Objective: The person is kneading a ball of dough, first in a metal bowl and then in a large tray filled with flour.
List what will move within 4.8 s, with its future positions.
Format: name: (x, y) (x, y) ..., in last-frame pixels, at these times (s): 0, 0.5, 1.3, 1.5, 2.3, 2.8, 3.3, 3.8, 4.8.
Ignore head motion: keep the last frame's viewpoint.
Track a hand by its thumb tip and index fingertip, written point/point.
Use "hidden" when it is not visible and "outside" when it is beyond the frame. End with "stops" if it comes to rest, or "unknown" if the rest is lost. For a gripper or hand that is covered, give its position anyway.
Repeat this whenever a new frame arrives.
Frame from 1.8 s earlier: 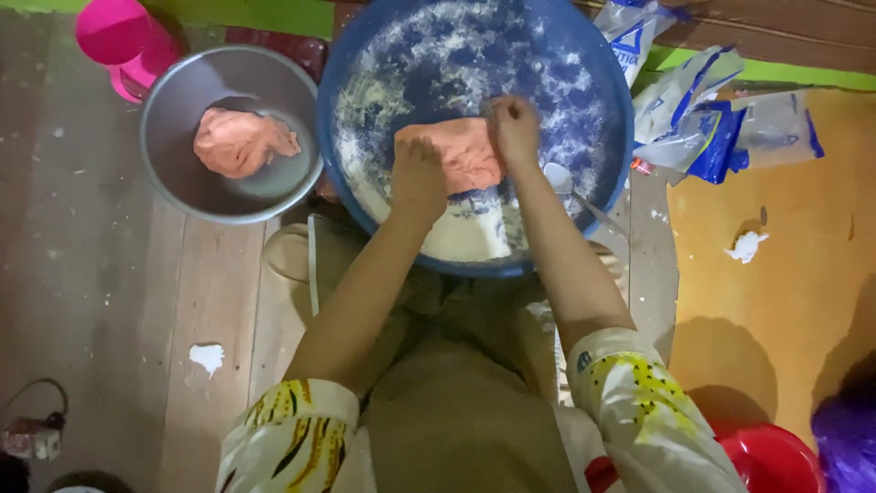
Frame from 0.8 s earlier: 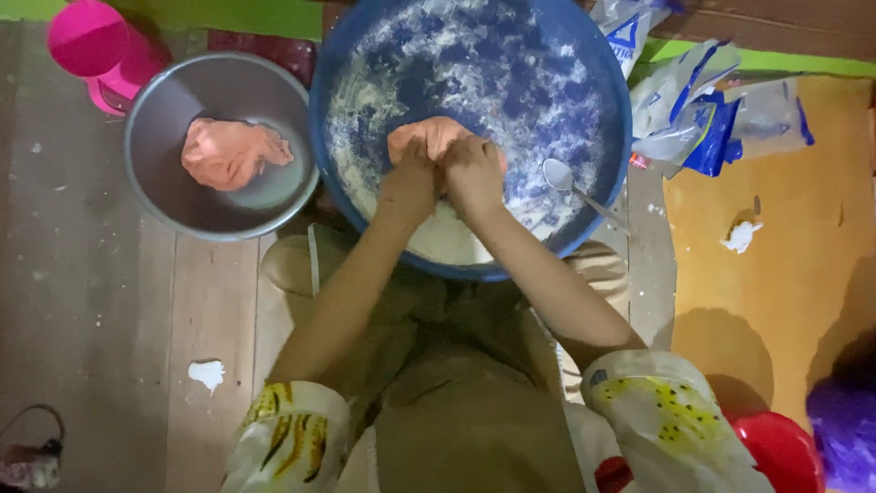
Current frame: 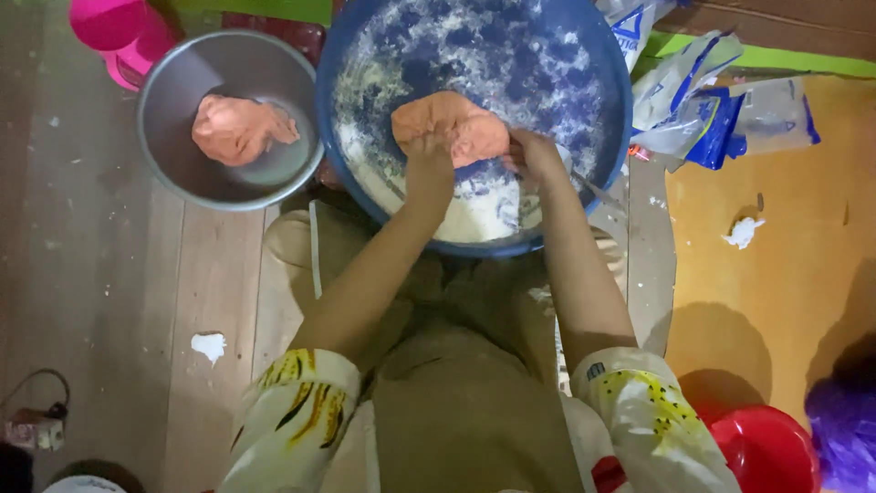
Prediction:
left hand: (441, 161)/(446, 140) (448, 171)/(448, 159) (446, 144)/(453, 113) (442, 160)/(455, 126) (454, 179)/(453, 187) (455, 166)/(455, 167) (420, 151)/(415, 163) (437, 143)/(446, 112) (461, 155)/(452, 129)
right hand: (510, 128)/(505, 137) (474, 137)/(484, 129) (465, 138)/(469, 141) (478, 130)/(480, 132) (451, 86)/(475, 86) (459, 143)/(462, 122) (454, 128)/(456, 130) (450, 134)/(455, 134) (474, 137)/(464, 124)

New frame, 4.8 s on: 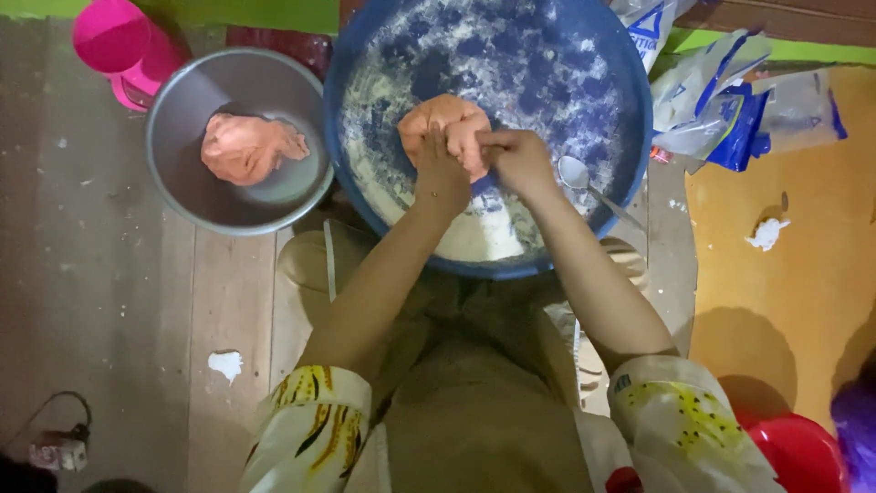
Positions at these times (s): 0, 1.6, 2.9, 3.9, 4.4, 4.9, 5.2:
left hand: (469, 169)/(460, 143) (461, 177)/(465, 168) (420, 147)/(415, 150) (435, 151)/(429, 161) (435, 148)/(434, 158) (445, 180)/(446, 170) (456, 175)/(456, 186)
right hand: (483, 156)/(473, 142) (445, 99)/(445, 97) (463, 181)/(455, 148) (496, 151)/(497, 150) (461, 149)/(471, 146) (447, 139)/(457, 139) (470, 110)/(474, 129)

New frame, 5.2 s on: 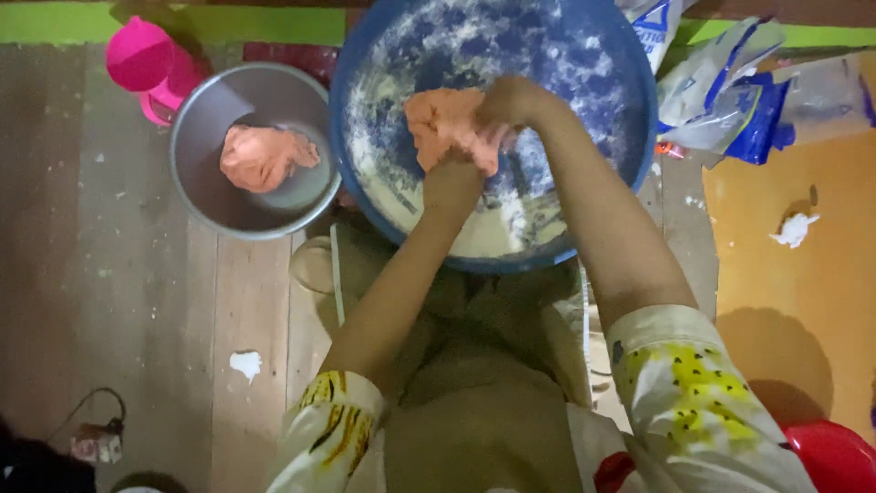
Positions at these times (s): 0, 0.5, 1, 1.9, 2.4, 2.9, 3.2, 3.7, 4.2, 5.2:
smooth salmon-pink dough lump: (450, 129) (450, 135) (457, 130) (454, 122) (445, 125) (468, 134) (472, 134) (487, 137) (481, 137) (474, 142)
left hand: (470, 174)/(470, 184) (477, 165)/(474, 175) (467, 174)/(465, 175) (492, 183)/(480, 135) (492, 169)/(490, 181) (482, 170)/(477, 173) (474, 174)/(473, 177) (465, 124)/(465, 119) (453, 138)/(452, 126) (450, 150)/(449, 157)
right hand: (482, 110)/(486, 128) (464, 99)/(488, 101) (476, 148)/(482, 145) (472, 119)/(483, 122) (426, 79)/(442, 91) (482, 113)/(473, 113) (492, 146)/(490, 134) (472, 151)/(486, 134) (472, 125)/(477, 120) (471, 133)/(480, 112)

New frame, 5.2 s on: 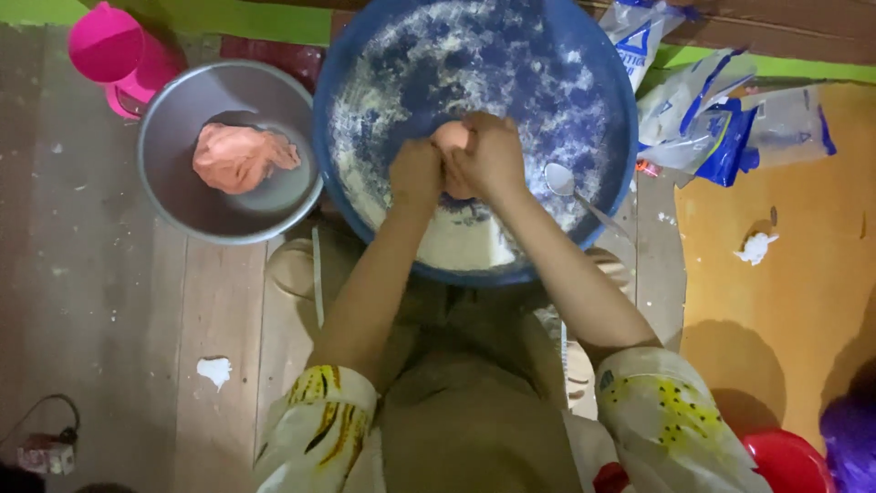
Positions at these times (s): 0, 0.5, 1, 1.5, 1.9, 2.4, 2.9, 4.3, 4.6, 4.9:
smooth salmon-pink dough lump: (457, 156) (447, 165) (441, 164) (449, 158) (448, 156) (440, 150) (434, 144) (441, 148) stops
left hand: (433, 162)/(432, 169) (425, 116)/(428, 97) (436, 126)/(446, 115) (433, 151)/(429, 154) (435, 159)/(424, 173) (421, 151)/(422, 153) (412, 158)/(411, 161) (440, 159)/(430, 155) (443, 161)/(435, 170) (441, 127)/(439, 146)
right hand: (455, 148)/(465, 126) (422, 164)/(418, 157) (424, 158)/(420, 162) (468, 170)/(482, 169) (465, 169)/(483, 166) (459, 154)/(464, 155) (440, 181)/(434, 172) (446, 96)/(463, 116) (431, 92)/(456, 109) (449, 98)/(466, 109)

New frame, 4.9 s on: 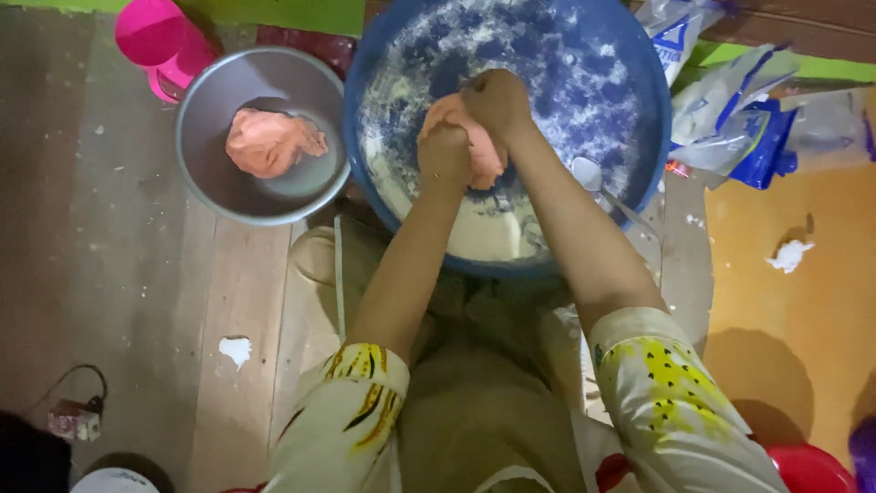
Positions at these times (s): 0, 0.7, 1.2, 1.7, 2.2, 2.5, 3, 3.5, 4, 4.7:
smooth salmon-pink dough lump: (464, 140) (458, 141) (454, 146) (456, 158) (461, 164) (468, 159) (446, 157) (453, 150) (457, 149) (444, 149)
left hand: (463, 123)/(460, 142) (447, 181)/(453, 179) (444, 168)/(449, 178) (449, 115)/(446, 106) (470, 129)/(467, 135) (482, 124)/(457, 131) (436, 119)/(422, 139) (459, 146)/(459, 117) (457, 146)/(454, 137) (428, 166)/(423, 130)
right hand: (474, 93)/(490, 104) (473, 113)/(481, 111) (462, 152)/(465, 151) (431, 172)/(433, 177) (458, 164)/(451, 160) (454, 191)/(487, 129) (462, 163)/(468, 160) (461, 170)/(471, 121) (477, 160)/(483, 139) (457, 155)/(465, 138)

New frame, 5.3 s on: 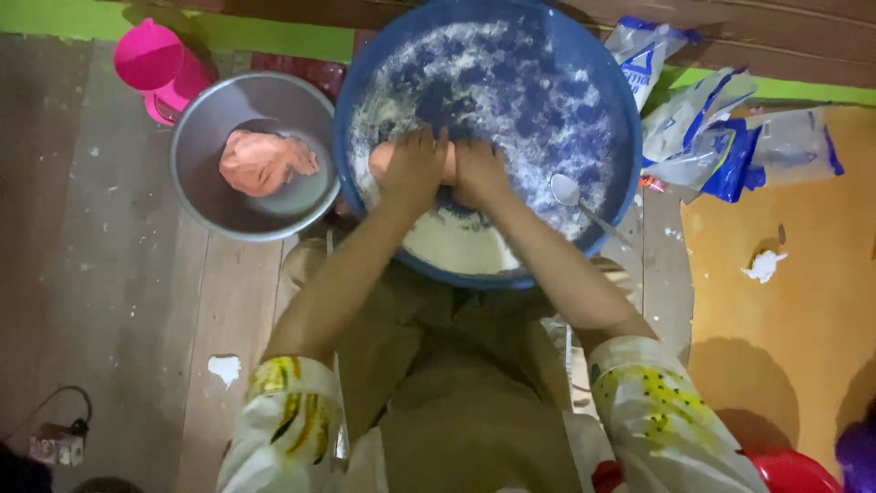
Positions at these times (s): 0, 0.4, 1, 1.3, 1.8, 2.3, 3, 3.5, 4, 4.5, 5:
left hand: (436, 145)/(446, 132) (431, 182)/(431, 162) (439, 174)/(436, 165) (452, 195)/(434, 142) (466, 182)/(456, 155) (457, 186)/(454, 134) (444, 179)/(433, 154) (425, 169)/(421, 168) (447, 152)/(436, 116) (460, 179)/(442, 162) (424, 190)/(403, 154)
right hand: (457, 188)/(460, 149) (458, 172)/(460, 167) (449, 176)/(450, 166) (445, 176)/(442, 147) (480, 179)/(484, 154) (485, 185)/(482, 134) (462, 191)/(460, 140) (431, 174)/(438, 164) (484, 182)/(481, 146) (476, 172)/(483, 159) (432, 198)/(419, 146)

